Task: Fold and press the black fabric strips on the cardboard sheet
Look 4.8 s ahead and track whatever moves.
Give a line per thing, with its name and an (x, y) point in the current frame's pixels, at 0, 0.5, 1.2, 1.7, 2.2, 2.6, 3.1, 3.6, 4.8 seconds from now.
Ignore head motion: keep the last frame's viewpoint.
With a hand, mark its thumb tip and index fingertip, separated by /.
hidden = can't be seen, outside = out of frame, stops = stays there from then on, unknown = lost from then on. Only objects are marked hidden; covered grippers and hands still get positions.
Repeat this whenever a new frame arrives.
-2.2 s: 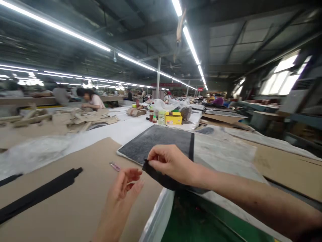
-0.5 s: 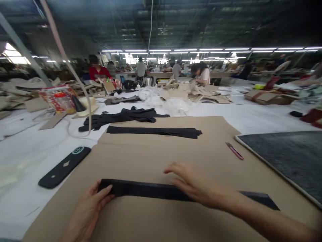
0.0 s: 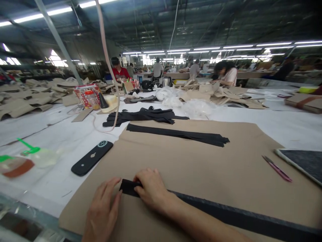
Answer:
long black fabric strip: (206, 207) (201, 201) (196, 200) (191, 197) (194, 197) (207, 201) (210, 200) (206, 200) (187, 202)
left hand: (122, 192)/(122, 181) (121, 201)/(126, 186) (119, 201)/(125, 186) (117, 200)/(124, 185) (114, 200)/(123, 185) (114, 198)/(124, 186) (120, 193)/(135, 181) (118, 193)/(137, 184) (147, 200)/(165, 189)
right hand: (137, 188)/(135, 185) (136, 184)/(131, 183) (133, 187)/(129, 187) (134, 187)/(124, 184) (134, 188)/(121, 181) (139, 187)/(138, 189) (144, 191)/(143, 189) (158, 193)/(156, 193) (188, 202)/(189, 203)

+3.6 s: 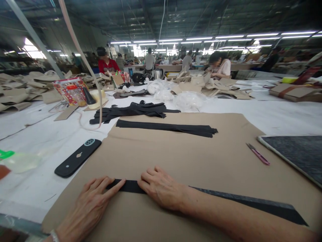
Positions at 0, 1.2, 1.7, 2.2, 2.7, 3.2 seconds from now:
long black fabric strip: (192, 190) (175, 193) (183, 194) (200, 198) (218, 201) (220, 200)
left hand: (105, 192)/(124, 181) (135, 196)/(153, 183) (135, 195)/(156, 185) unknown
right hand: (145, 188)/(144, 188) (175, 193)/(176, 194) (199, 196)/(198, 198) (226, 202)/(220, 201) (241, 205)/(237, 204) (264, 209)/(254, 206)

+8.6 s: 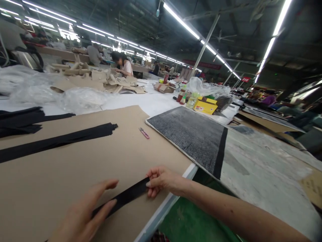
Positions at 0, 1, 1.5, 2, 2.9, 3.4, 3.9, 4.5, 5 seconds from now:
long black fabric strip: (113, 204) (100, 212) (96, 214) (81, 225) outside outside outside outside outside
right hand: (145, 187)/(145, 182) (149, 189)/(148, 189) (145, 188)/(145, 185) (147, 180)/(138, 172) (90, 226)/(66, 229) outside outside outside outside

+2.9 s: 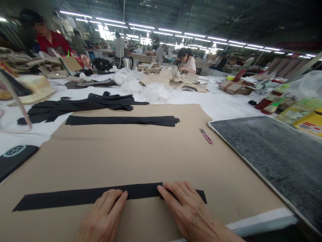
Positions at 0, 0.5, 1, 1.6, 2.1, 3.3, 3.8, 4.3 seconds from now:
long black fabric strip: (131, 192) (130, 195) (134, 193) (140, 191) (131, 194) (124, 199) (128, 201) (128, 204)
left hand: (115, 207)/(126, 193) (114, 211)/(125, 198) (124, 193)/(130, 196) (134, 191)/(134, 192) (115, 186)/(121, 189) (9, 239)/(46, 205) unknown
right hand: (175, 197)/(161, 187) (146, 213)/(138, 203) (138, 219)/(133, 202) (137, 213)/(131, 204) (138, 213)/(129, 202) (123, 227)/(121, 195) (168, 192)/(161, 173) (146, 233)/(137, 207)

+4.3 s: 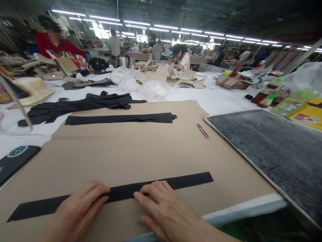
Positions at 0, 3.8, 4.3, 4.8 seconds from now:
long black fabric strip: (127, 192) (109, 205) (121, 200) (125, 209)

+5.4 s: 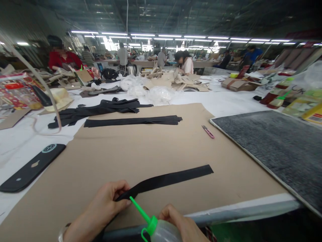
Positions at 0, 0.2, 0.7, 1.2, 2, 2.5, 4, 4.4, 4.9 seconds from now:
long black fabric strip: (133, 192) (135, 194) (137, 194) (140, 193) (144, 189) (138, 190) (145, 188) (145, 186) (156, 183)
clear squeeze bottle with green nozzle: (165, 233) (162, 233) (165, 232) (164, 230) (167, 226) (167, 219) (160, 143) stops
left hand: (131, 203)/(131, 202) (130, 206)/(134, 204) (133, 207)/(138, 200) (136, 206)/(139, 201) (134, 204)/(138, 194) (127, 200)/(130, 193) unknown
right hand: outside/(163, 227) outside/(161, 228) outside/(167, 228) (167, 232)/(164, 229) (176, 217)/(174, 225) (170, 233)/(162, 212) (197, 186)/(199, 182) (170, 198)/(161, 190) (163, 202)/(158, 190)

